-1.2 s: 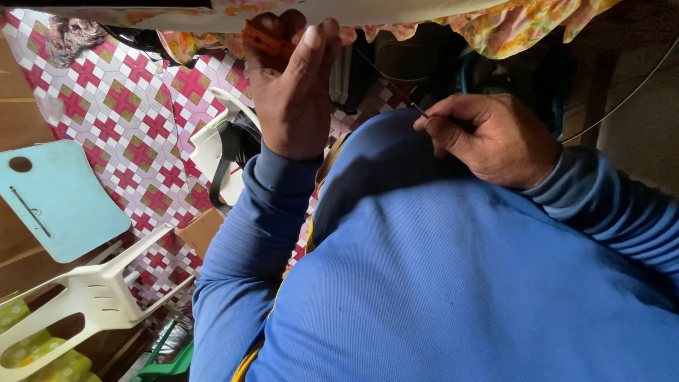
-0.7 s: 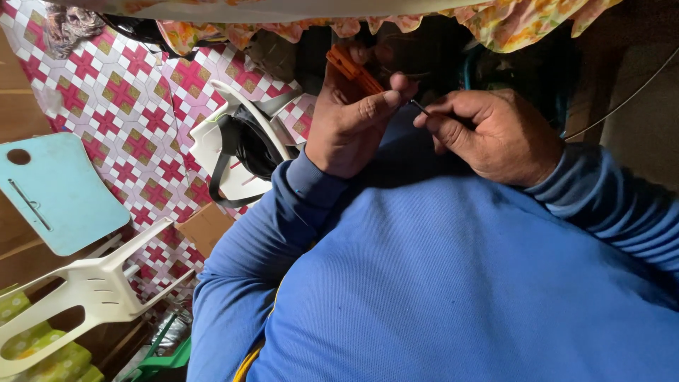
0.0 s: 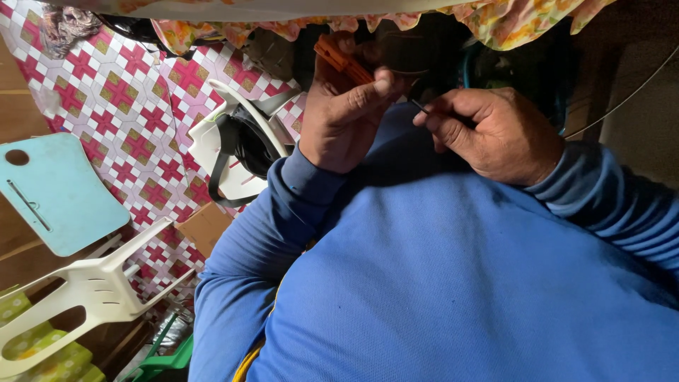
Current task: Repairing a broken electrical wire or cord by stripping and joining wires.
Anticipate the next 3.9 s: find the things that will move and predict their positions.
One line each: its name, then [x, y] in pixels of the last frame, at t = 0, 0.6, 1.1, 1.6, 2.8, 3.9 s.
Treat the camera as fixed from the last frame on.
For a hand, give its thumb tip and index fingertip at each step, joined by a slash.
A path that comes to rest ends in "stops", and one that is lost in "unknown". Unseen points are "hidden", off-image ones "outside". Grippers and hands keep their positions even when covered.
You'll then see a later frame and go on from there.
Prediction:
orange wire stripper: [344, 60] [357, 68] [350, 62] [275, 24] [308, 54] [346, 79]
left hand: [382, 86]/[370, 50] [393, 99]/[365, 57] [385, 94]/[362, 55] [315, 54]/[287, 16] [356, 73]/[333, 51] [386, 104]/[358, 60]

